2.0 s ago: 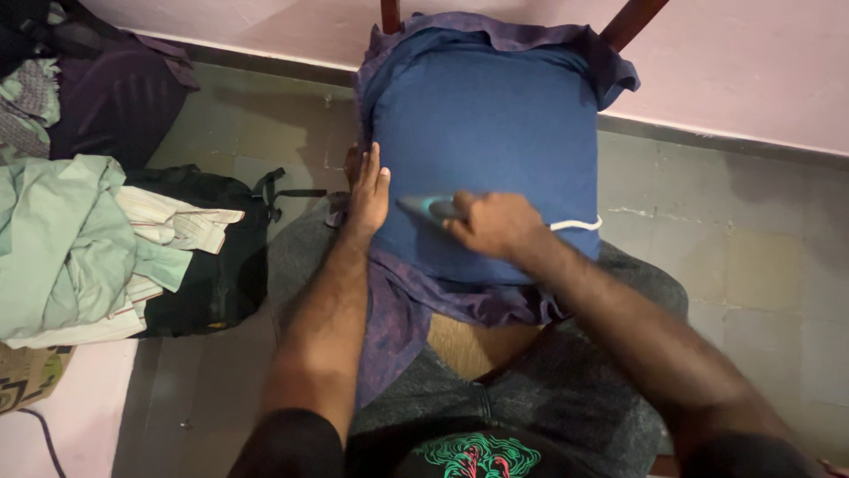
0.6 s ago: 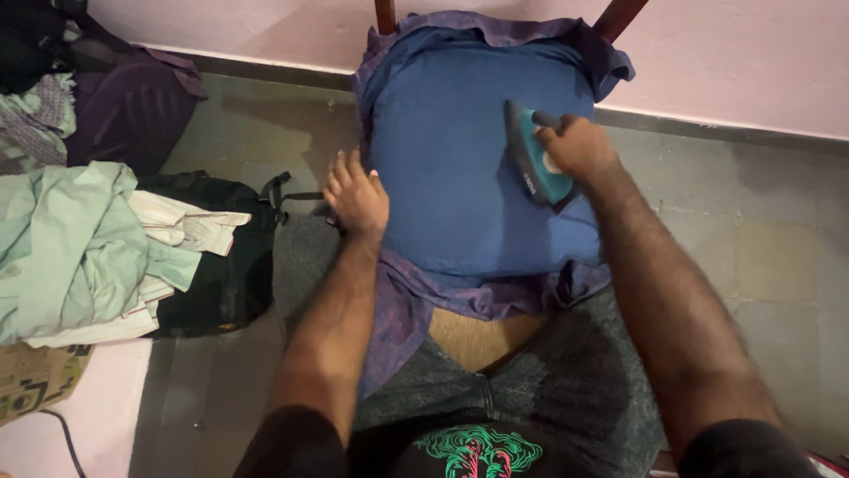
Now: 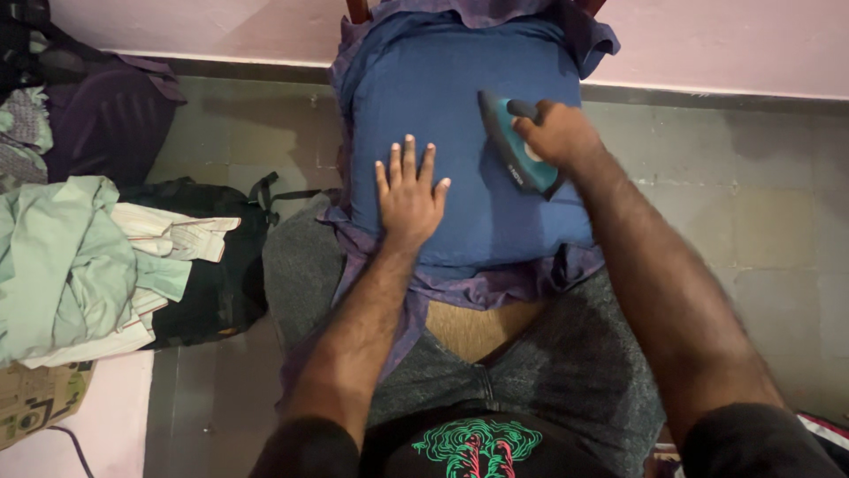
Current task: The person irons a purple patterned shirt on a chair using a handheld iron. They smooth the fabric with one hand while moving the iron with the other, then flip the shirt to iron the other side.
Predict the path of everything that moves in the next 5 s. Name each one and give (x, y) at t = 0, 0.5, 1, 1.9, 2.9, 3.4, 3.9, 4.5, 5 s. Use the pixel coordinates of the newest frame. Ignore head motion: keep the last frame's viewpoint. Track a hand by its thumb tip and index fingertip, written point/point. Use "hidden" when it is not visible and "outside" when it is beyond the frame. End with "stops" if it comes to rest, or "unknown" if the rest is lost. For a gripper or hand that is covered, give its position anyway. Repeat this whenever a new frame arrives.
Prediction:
teal and grey clothes iron: (520, 143) (474, 218) (483, 227) (566, 159) (446, 195) (545, 150) (557, 156) (422, 196) (462, 230)
left hand: (447, 182)/(429, 144) (392, 177)/(363, 152) (409, 184)/(385, 154) (408, 182)/(385, 153) (398, 180)/(381, 154) (400, 181)/(380, 154) (401, 182)/(378, 151) (360, 168)/(359, 146) (386, 167)/(368, 145)
right hand: (519, 123)/(540, 121) (474, 230)/(492, 214) (484, 240)/(503, 225) (574, 137)/(585, 146) (446, 181)/(458, 187) (558, 125)/(567, 135) (570, 124)/(563, 141) (410, 194)/(433, 188) (457, 244)/(475, 227)

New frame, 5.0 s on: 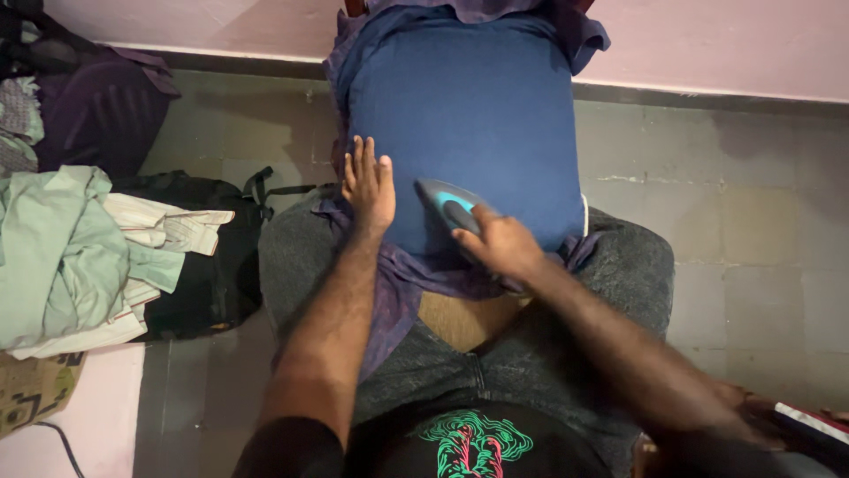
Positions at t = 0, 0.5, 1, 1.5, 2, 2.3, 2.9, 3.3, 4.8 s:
teal and grey clothes iron: (460, 219) (542, 214) (528, 239) (515, 258) (555, 205) (547, 213) (546, 247) (549, 205) (446, 245)
left hand: (385, 159)/(368, 139) (400, 164)/(375, 143) (405, 165)/(375, 142) (405, 165)/(374, 142) (405, 166)/(376, 142) (405, 166)/(374, 142) (404, 166)/(374, 139) (405, 166)/(375, 138) (368, 181)/(363, 157)
right hand: (456, 233)/(473, 217) (562, 234)/(556, 222) (529, 271)/(527, 244) (513, 292)/(512, 268) (568, 211)/(576, 200) (564, 231)/(575, 220) (558, 278)/(569, 267) (554, 210)/(569, 192) (429, 276)/(444, 249)

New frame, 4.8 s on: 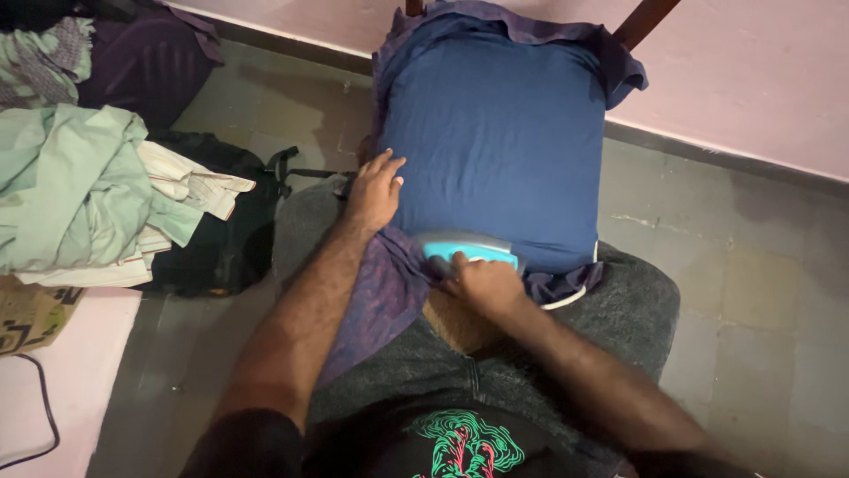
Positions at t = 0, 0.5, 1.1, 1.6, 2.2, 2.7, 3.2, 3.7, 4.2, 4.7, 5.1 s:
teal and grey clothes iron: (467, 255) (483, 221) (543, 194) (485, 216) (585, 175) (577, 174) (435, 171) (475, 178) (576, 197) (518, 200) (444, 217)
left hand: (401, 181)/(402, 157) (412, 196)/(401, 154) (435, 237)/(442, 173) (437, 241)/(423, 161) (436, 216)/(415, 157) (425, 191)/(388, 145) (384, 155)/(374, 137) (430, 188)/(411, 147) (434, 231)/(415, 154) (422, 243)/(409, 157) (417, 222)/(403, 155)
right hand: (446, 281)/(464, 258) (480, 235)/(502, 220) (555, 201)/(552, 198) (494, 219)/(504, 206) (611, 159)/(607, 166) (598, 153)/(590, 159) (434, 160)/(452, 165) (482, 168)/(496, 177) (597, 183)/(593, 190) (527, 194)/(532, 199) (435, 240)/(452, 219)

